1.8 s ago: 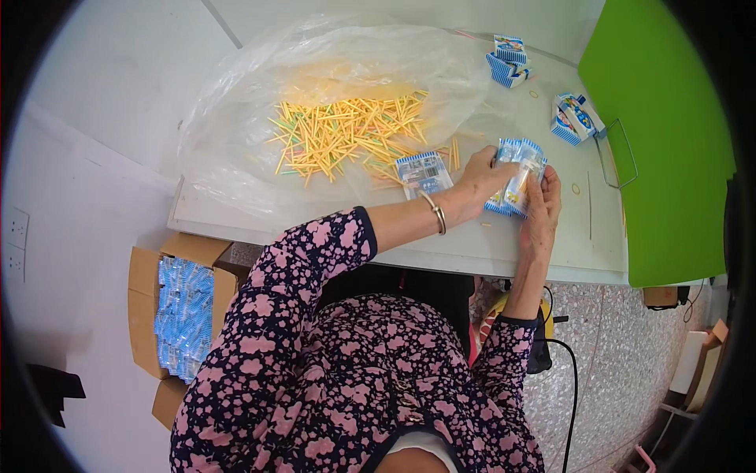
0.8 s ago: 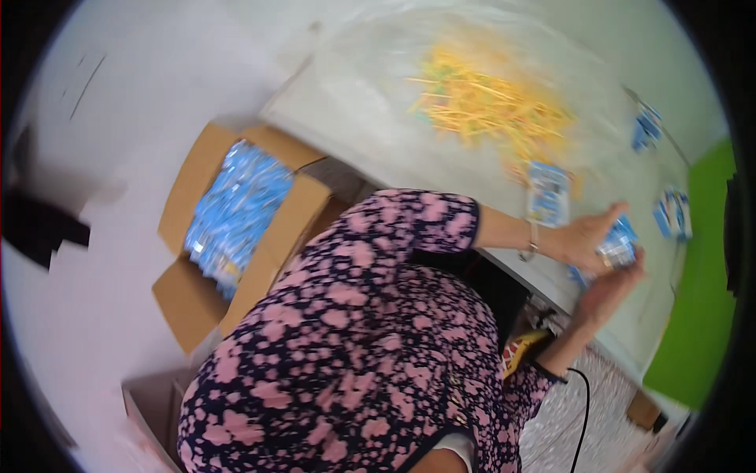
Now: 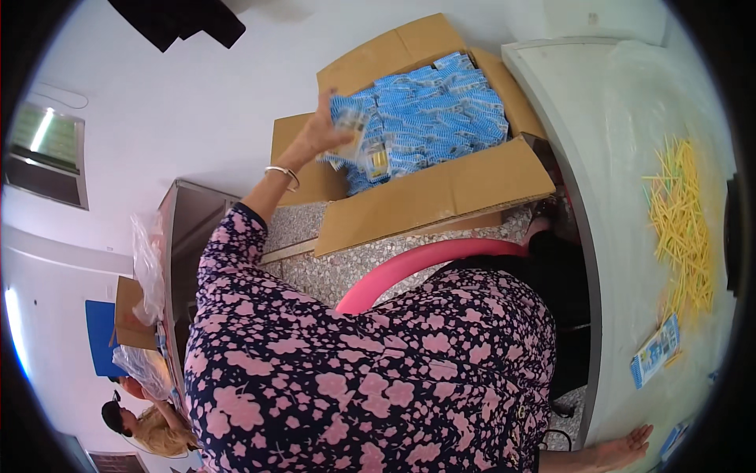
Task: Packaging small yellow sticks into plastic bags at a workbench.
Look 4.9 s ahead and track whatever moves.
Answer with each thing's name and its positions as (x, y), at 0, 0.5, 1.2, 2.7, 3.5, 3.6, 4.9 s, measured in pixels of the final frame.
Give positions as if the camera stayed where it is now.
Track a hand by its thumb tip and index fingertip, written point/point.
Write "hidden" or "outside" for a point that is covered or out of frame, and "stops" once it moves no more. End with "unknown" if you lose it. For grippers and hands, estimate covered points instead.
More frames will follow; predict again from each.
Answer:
stack of filled blue packets: (347, 125) (369, 147) (378, 160) hidden hidden hidden hidden
blue striped plastic packet: (656, 352) (656, 352) (656, 352) (656, 352) (663, 350) (663, 349) (644, 339)
left hand: (353, 135)/(338, 90) (379, 164)/(353, 123) (377, 180)/(365, 167) (525, 119)/(542, 96) (677, 340)/(680, 332) (677, 341)/(680, 333) (676, 218)/(687, 229)
right hand: (642, 449)/(651, 430) (637, 444)/(647, 426) (637, 439)/(647, 427) (649, 382)/(656, 386) (661, 364)/(666, 364) (661, 363)/(666, 362) (653, 351)/(643, 349)

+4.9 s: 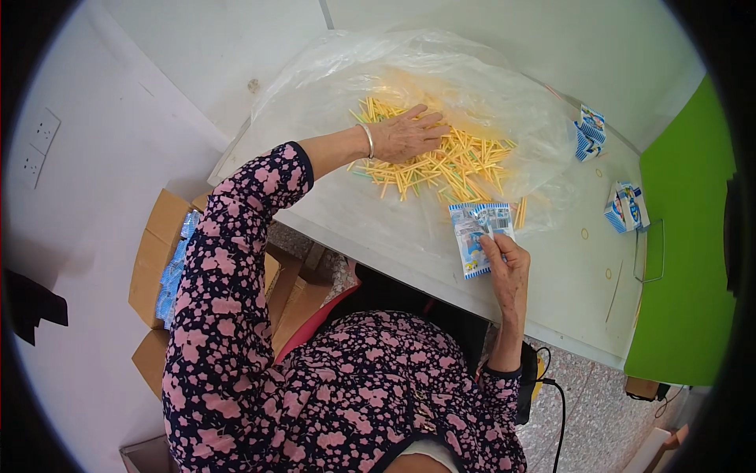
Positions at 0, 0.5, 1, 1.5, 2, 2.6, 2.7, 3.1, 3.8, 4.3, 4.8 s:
blue striped plastic packet: (474, 240) (495, 221) (523, 190) (509, 170) (510, 169) (511, 169) (512, 168) (486, 202) (479, 218) (483, 223) (483, 229)
bunch of yellow sticks: hidden (438, 136) (472, 119) (476, 158) (477, 162) (477, 157) (469, 145) (466, 138) (470, 167) (478, 173) (478, 181)
left hand: (419, 151)/(434, 145) (430, 158)/(439, 140) (479, 137)/(478, 143) (488, 149)/(497, 153) (492, 157)/(496, 153) (491, 150)/(489, 152) (476, 132)/(476, 137) (460, 101)/(469, 118) (475, 127)/(483, 152) (490, 138)/(492, 162) (491, 147)/(492, 165)
right hand: (485, 238)/(481, 244) (502, 227)/(495, 245) (521, 202)/(508, 194) (505, 175)/(496, 160) (505, 175)/(496, 160) (507, 175)/(497, 160) (512, 175)/(505, 162) (496, 205)/(488, 208) (489, 220)/(481, 226) (488, 226)/(479, 232) (492, 232)/(480, 235)

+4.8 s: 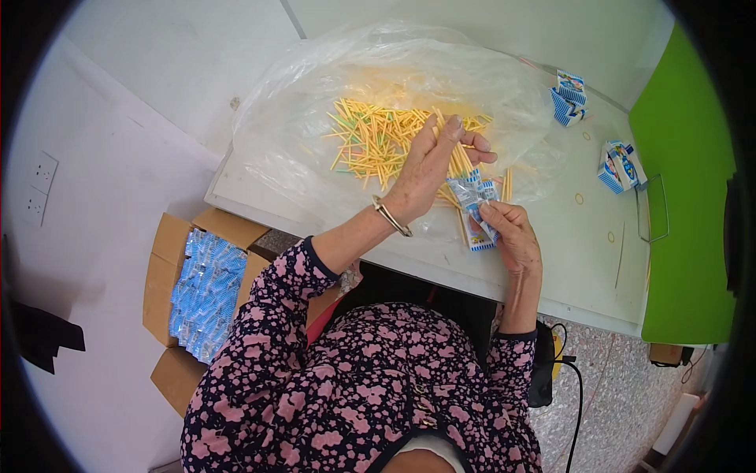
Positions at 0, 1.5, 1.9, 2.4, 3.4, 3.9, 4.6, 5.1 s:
blue striped plastic packet: (474, 207) (454, 161) (465, 168) (463, 170) (472, 180) (498, 190) (558, 225) (558, 225)
blue striped plastic packet: (480, 238) (480, 238) (480, 238) (480, 238) (480, 238) (480, 238) (479, 217) (476, 214)
bunch of yellow sticks: (456, 156) (452, 170) (462, 175) (462, 179) (470, 191) (495, 200) (558, 230) (558, 230)
left hand: (461, 119)/(468, 138) (455, 142)/(458, 136) (452, 152)/(461, 128) (468, 165)/(474, 139) (474, 175)/(476, 158) (466, 178)/(469, 161) (459, 196)/(461, 186) (488, 199)/(483, 187)
right hand: (482, 208)/(471, 214) (468, 161)/(460, 150) (470, 170)/(460, 163) (464, 183)/(458, 175) (475, 194)/(466, 187) (509, 201)/(499, 197) (497, 219)/(512, 217) (505, 209)/(509, 210)

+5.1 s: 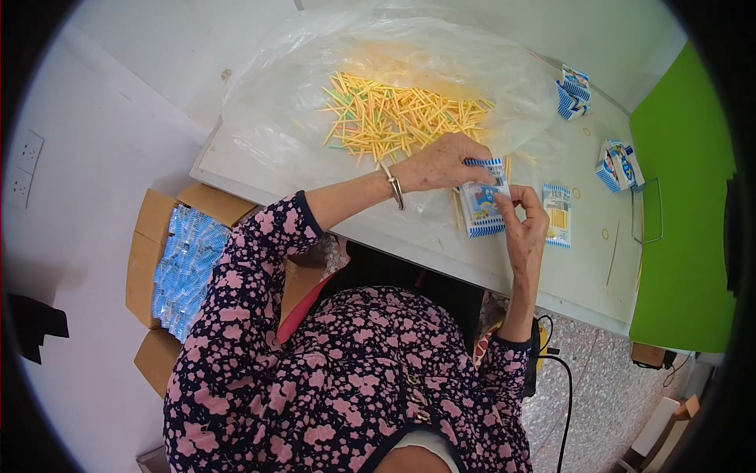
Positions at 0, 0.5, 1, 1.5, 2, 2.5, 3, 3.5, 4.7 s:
blue striped plastic packet: (484, 196) (466, 198) (456, 199) (452, 202) (464, 194) (499, 126) (499, 124) (501, 122) (484, 179)
bunch of yellow sticks: hidden hidden hidden hidden (443, 100) (461, 105) (467, 117) (454, 84) (476, 94)
left hand: (488, 184)/(484, 171) (465, 177)/(461, 175) (419, 129)/(446, 118) (421, 126)/(437, 119) (445, 114)/(442, 104) (476, 105)/(481, 111) (479, 115)/(486, 121) (463, 83)/(468, 95) (484, 79)/(491, 97)
right hand: (505, 196)/(509, 197) (477, 192)/(474, 194) (469, 195)/(477, 209) (466, 197)/(468, 206) (473, 191)/(474, 208) (492, 133)/(483, 122) (494, 133)/(485, 121) (513, 128)/(508, 122) (492, 178)/(481, 178)

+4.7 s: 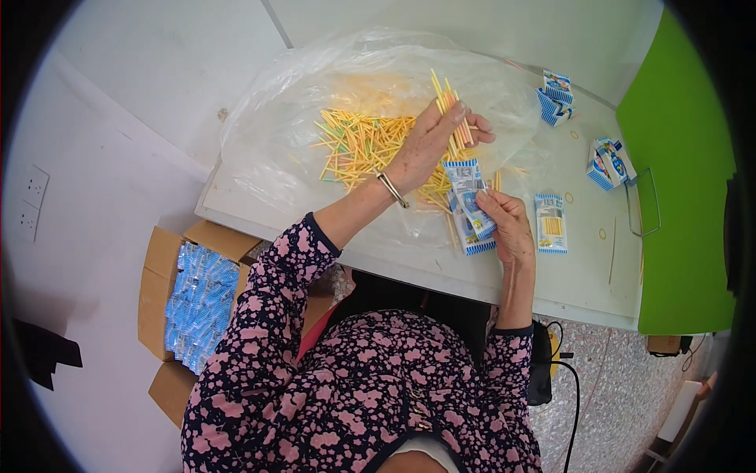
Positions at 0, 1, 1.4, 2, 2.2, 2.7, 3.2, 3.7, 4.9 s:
blue striped plastic packet: (471, 197) (461, 179) (460, 177) (467, 178) (471, 179) (474, 192) (554, 219) stops
blue striped plastic packet: (471, 235) (471, 235) (471, 235) (471, 235) (471, 235) (471, 235) (471, 235) (468, 220) (465, 221)
bunch of yellow sticks: (454, 118) (452, 133) (459, 172) (466, 184) (470, 186) (469, 198) (555, 223) stops
left hand: (461, 102)/(470, 117) (441, 100)/(457, 105) (461, 112)/(469, 108) (473, 159)/(487, 139) (478, 160)/(491, 138) (484, 185)/(489, 157) (471, 183)/(471, 161) (467, 178)/(464, 162) (474, 189)/(476, 182)
right hand: (480, 196)/(470, 196) (470, 177)/(460, 175) (471, 178)/(461, 174) (480, 178)/(469, 173) (482, 181)/(471, 179) (477, 193)/(468, 190) (549, 218)/(555, 216) (491, 220)/(501, 215) (493, 202)/(494, 200)

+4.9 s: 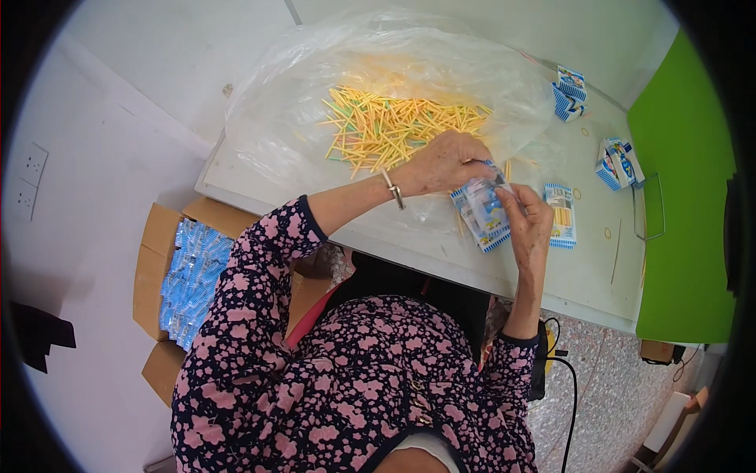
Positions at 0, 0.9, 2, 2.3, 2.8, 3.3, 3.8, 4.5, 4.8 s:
blue striped plastic packet: (488, 207) (522, 195) (441, 203) (428, 188) (443, 185) (448, 186) (450, 188) (452, 192) (471, 167)
blue striped plastic packet: (469, 219) (491, 204) (504, 227) stops
left hand: (485, 178)/(487, 171) (479, 190)/(466, 175) (454, 129)/(443, 118) (459, 115)/(445, 106) (453, 140)/(436, 117) (438, 145)/(434, 122) (438, 134)/(440, 121) (452, 110)/(447, 105) (454, 94)/(461, 103)
right hand: (503, 192)/(503, 190) (539, 197)/(541, 192) (468, 199)/(474, 207) (451, 187)/(456, 184) (449, 192)/(450, 185) (449, 191)/(451, 186) (449, 190)/(452, 186) (451, 190)/(453, 184) (470, 168)/(464, 169)

